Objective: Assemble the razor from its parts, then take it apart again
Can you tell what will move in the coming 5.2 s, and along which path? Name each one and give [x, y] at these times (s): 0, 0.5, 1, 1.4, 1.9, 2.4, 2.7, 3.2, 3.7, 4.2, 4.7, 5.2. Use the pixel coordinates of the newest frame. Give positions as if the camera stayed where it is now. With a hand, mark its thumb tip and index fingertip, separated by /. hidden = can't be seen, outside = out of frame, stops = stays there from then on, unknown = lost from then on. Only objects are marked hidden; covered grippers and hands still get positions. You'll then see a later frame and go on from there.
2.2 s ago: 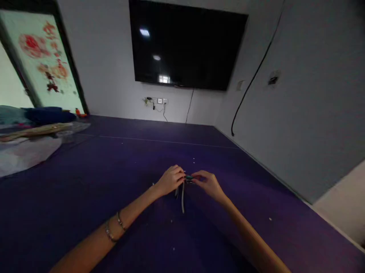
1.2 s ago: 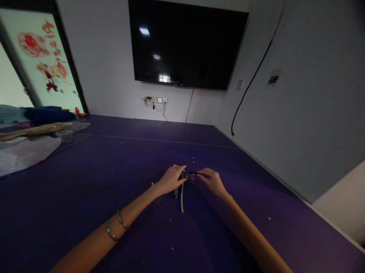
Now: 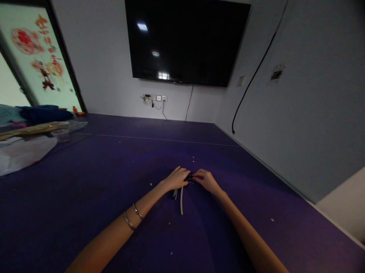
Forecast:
grey and black razor handle: [175, 193] [175, 193] [175, 193] [175, 193] [175, 193] [175, 193] [175, 193] [176, 184] [176, 180] [186, 173] [224, 178] [240, 191]
left hand: [188, 182]/[192, 174] [188, 182]/[190, 182] [188, 182]/[189, 182] [188, 182]/[190, 182] [188, 183]/[188, 182] [188, 183]/[191, 179] [188, 176]/[191, 170] [180, 187]/[174, 188] [178, 185]/[174, 188] [186, 183]/[182, 182] [189, 196]/[181, 196] [185, 193]/[181, 193]
right hand: [194, 177]/[191, 177] [195, 178]/[191, 178] [195, 178]/[192, 178] [195, 177]/[192, 178] [194, 179]/[191, 177] [198, 174]/[195, 173] [200, 174]/[196, 172] [200, 175]/[196, 174] [201, 172]/[198, 171] [185, 175]/[188, 172] [222, 174]/[222, 173] [238, 188]/[237, 189]

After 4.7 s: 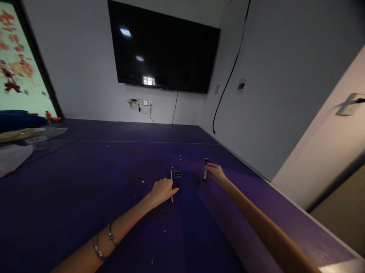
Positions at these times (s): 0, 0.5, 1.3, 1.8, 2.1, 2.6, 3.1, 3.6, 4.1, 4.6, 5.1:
grey and black razor handle: [205, 169] [219, 180] stops
long curved beige handle: [172, 184] [172, 184] [187, 176] [220, 176] [230, 181] [226, 182] stops
bunch of dark razor blade cartridges: [178, 174] [178, 174] [178, 174] [179, 175] [177, 173] [177, 174] [179, 174] [199, 182] [213, 176] [232, 179] [232, 180]
left hand: [178, 188]/[171, 189] [174, 186]/[170, 188] [185, 185]/[184, 184] [179, 176]/[178, 177] [174, 176]/[175, 169] [175, 177]/[176, 168] [176, 177]/[178, 169] [198, 187]/[199, 171] [191, 183]/[192, 169] [164, 178]/[166, 170] [162, 179]/[165, 171]
right hand: [204, 167]/[204, 166] [218, 178]/[217, 179] [185, 175]/[186, 173] [218, 170]/[214, 171] [227, 176]/[227, 179] [223, 178]/[223, 180] [222, 171]/[222, 173] [205, 192]/[199, 176] [217, 182]/[212, 171] [236, 183]/[231, 175] [235, 185]/[228, 175]

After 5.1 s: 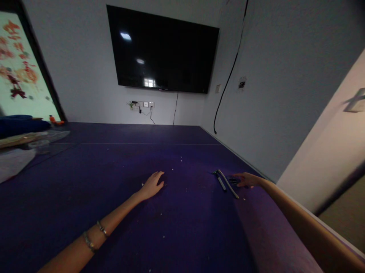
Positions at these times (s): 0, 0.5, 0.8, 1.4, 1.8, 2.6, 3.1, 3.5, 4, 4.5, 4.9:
left hand: [163, 182]/[165, 174] [154, 180]/[155, 172] [147, 178]/[148, 172] [149, 178]/[148, 174] [148, 178]/[149, 174] [148, 179]/[149, 174] [148, 178]/[148, 174] [147, 178]/[148, 174] [147, 178]/[148, 173] [147, 177]/[147, 173] [149, 173]/[151, 172]
right hand: [238, 187]/[230, 177] [231, 173]/[228, 168] [211, 168]/[208, 166] [192, 176]/[191, 172] [192, 176]/[191, 172] [192, 176]/[191, 173] [192, 176]/[190, 172] [194, 174]/[191, 170] [225, 179]/[223, 178] [224, 186]/[222, 186] [220, 182]/[219, 184]

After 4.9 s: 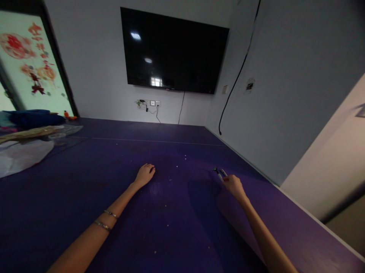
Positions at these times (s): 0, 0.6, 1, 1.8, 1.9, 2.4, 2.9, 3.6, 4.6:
grey and black razor handle: [220, 176] [189, 169] [184, 172] [165, 174] stops
long curved beige handle: [225, 174] [225, 174] [225, 174] [225, 174] [224, 179] [225, 178] [188, 172] [175, 173] [175, 176]
left hand: [155, 168]/[156, 167] [190, 166]/[190, 173] [185, 170]/[183, 177] [168, 172]/[165, 173] [168, 171]/[165, 173] [166, 174]/[163, 177] [167, 174]/[164, 178] [167, 175]/[164, 178] [152, 164]/[152, 169]
right hand: [223, 181]/[222, 182] [195, 176]/[191, 176] [186, 180]/[184, 179] [235, 190]/[239, 193] [235, 190]/[239, 195] [231, 187]/[234, 192] [190, 179]/[192, 184] [175, 179]/[177, 181] [233, 178]/[234, 173]

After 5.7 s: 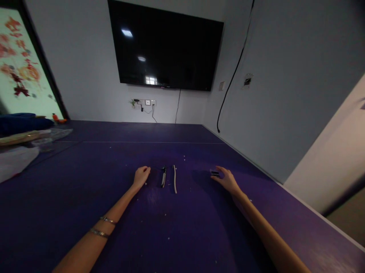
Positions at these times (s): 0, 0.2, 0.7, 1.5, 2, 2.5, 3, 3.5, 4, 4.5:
bunch of dark razor blade cartridges: [215, 174] [195, 176] [184, 175] stops
left hand: [149, 168]/[149, 174] [150, 168]/[149, 174] [150, 169]/[150, 175] [150, 169]/[150, 175] [150, 169]/[150, 175] [150, 169]/[150, 175] [142, 170]/[139, 164] [140, 171]/[139, 166] stops
right hand: [213, 176]/[215, 168] [193, 178]/[195, 168] [181, 178]/[184, 168] [184, 178]/[185, 168] [184, 178]/[184, 168] [184, 177]/[184, 167] [202, 174]/[202, 167] [204, 176]/[203, 170] stops

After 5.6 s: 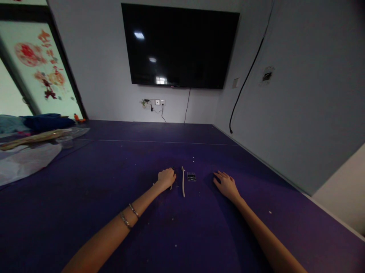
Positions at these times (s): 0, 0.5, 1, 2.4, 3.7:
grey and black razor handle: [172, 181] [165, 171] hidden [163, 174] [176, 172]
left hand: [175, 174]/[173, 175] [169, 164]/[169, 168] unknown

